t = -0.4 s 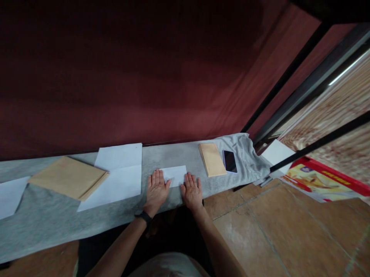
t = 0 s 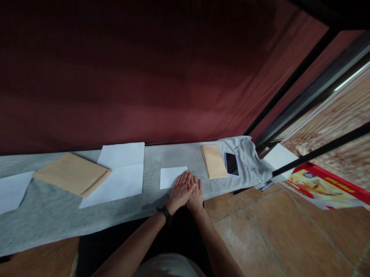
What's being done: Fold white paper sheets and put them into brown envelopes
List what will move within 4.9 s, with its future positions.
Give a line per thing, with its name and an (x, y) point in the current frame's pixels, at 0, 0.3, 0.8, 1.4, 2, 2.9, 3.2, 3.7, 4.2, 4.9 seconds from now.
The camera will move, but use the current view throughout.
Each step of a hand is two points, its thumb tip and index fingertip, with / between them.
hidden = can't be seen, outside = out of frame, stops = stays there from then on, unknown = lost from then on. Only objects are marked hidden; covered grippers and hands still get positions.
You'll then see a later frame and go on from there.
left hand: (194, 186)/(192, 174) (186, 181)/(184, 171) (174, 183)/(167, 172) (173, 199)/(171, 184) (174, 201)/(171, 187) (182, 196)/(182, 183) (186, 185)/(188, 175) (187, 181)/(189, 172) (186, 180)/(188, 171) (174, 182)/(170, 170)

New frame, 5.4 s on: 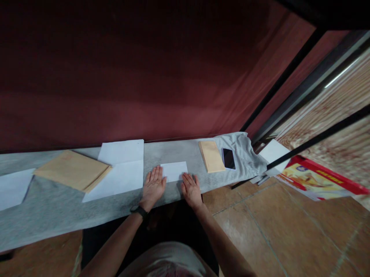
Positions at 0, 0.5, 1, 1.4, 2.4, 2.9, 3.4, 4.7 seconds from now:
folded white paper sheet: (175, 172) (175, 172) (175, 172) (175, 172) (174, 171) (178, 167) (172, 171) (168, 175)
left hand: (165, 179)/(162, 168) (164, 179)/(162, 168) (179, 180)/(179, 168) (168, 178)/(164, 168) (166, 172)/(164, 171) (169, 173)/(167, 169) unknown
right hand: (182, 184)/(180, 176) (178, 178)/(180, 169) (181, 178)/(183, 168) (180, 177)/(183, 167) (178, 181)/(181, 169) (184, 170)/(177, 166) (186, 175)/(189, 166) (177, 178)/(179, 169)

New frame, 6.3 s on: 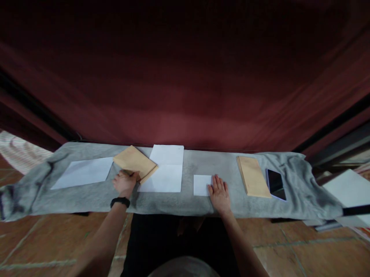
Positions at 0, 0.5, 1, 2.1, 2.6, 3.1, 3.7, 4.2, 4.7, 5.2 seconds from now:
folded white paper sheet: (205, 185) (205, 185) (205, 185) (205, 185) (205, 185) (205, 185) (205, 185) (209, 183) (218, 183) (215, 190)
brown envelope: (135, 162) (129, 165) (123, 168) (185, 189) (191, 194) (194, 199) (193, 190) (182, 193) (181, 193) (184, 194)
right hand: (209, 187)/(213, 178) (210, 187)/(213, 178) (210, 187)/(213, 178) (207, 197)/(203, 195) (208, 199)/(205, 193) (212, 203)/(208, 196) (220, 188)/(218, 187) (216, 190)/(220, 188) (229, 190)/(231, 192) (222, 197)/(224, 203)

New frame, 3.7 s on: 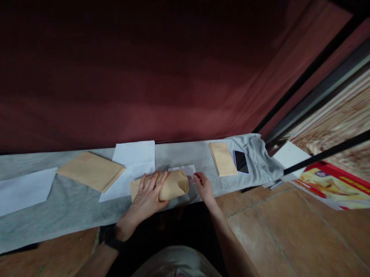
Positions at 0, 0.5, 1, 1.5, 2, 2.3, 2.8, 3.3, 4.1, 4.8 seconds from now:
folded white paper sheet: (184, 172) (183, 175) (189, 174) (188, 181) (189, 181) (189, 181) (194, 183) hidden hidden hidden
brown envelope: (160, 188) (150, 193) (148, 193) (151, 193) (162, 190) (163, 189) (166, 188) (181, 167) (185, 166) (184, 166)
left hand: (166, 198)/(167, 174) (160, 200)/(159, 177) (160, 200)/(157, 176) (163, 201)/(161, 177) (171, 201)/(174, 177) (172, 200)/(175, 177) (173, 199)/(179, 177) (174, 187)/(162, 170) (176, 175)/(174, 167) (172, 186)/(178, 180)
right hand: (193, 178)/(192, 177) (191, 179)/(195, 177) (202, 177)/(204, 179) (197, 185)/(198, 190) (185, 187)/(185, 193) (187, 188)/(187, 189) (188, 188)/(188, 186) (196, 180)/(195, 180) (200, 182)/(199, 177) (190, 185)/(187, 178)

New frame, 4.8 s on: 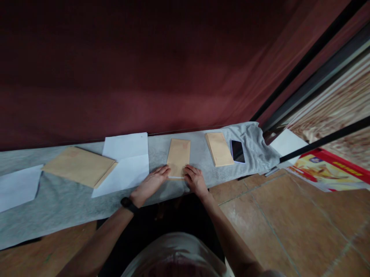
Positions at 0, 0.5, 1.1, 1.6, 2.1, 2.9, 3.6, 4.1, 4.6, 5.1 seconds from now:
left hand: (167, 179)/(172, 173) (165, 180)/(172, 174) (186, 156)/(188, 148) (184, 162)/(189, 153) (178, 188)/(181, 176) (177, 188)/(182, 177) (176, 178)/(181, 170) (186, 153)/(190, 146) (174, 176)/(179, 168) (170, 174)/(173, 167)
right hand: (186, 176)/(183, 170) (185, 177)/(183, 170) (185, 176)/(182, 169) (185, 174)/(182, 169) (177, 169)/(173, 162) (178, 163)/(180, 153) (179, 186)/(179, 173) (178, 186)/(179, 172) (182, 179)/(179, 173) (174, 186)/(172, 176)

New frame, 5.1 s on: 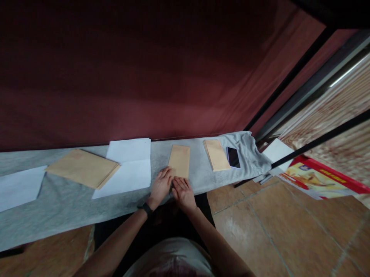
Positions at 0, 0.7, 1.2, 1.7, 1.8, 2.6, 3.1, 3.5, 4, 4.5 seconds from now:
brown envelope: (179, 163) (178, 163) (184, 157) (178, 165) stops
left hand: (171, 177)/(174, 170) (171, 173)/(170, 168) (183, 173)/(176, 164) (167, 179)/(167, 170) (168, 179)/(169, 171) (186, 161)/(187, 154) (185, 184)/(190, 175) (183, 197)/(187, 187) stops
right hand: (175, 189)/(173, 179) (179, 186)/(180, 179) (186, 173)/(185, 179) (184, 185)/(181, 181) (184, 189)/(181, 180) (188, 187)/(183, 180) (189, 186)/(185, 184) (183, 182)/(179, 177) (179, 162)/(177, 153) (180, 177)/(180, 167)

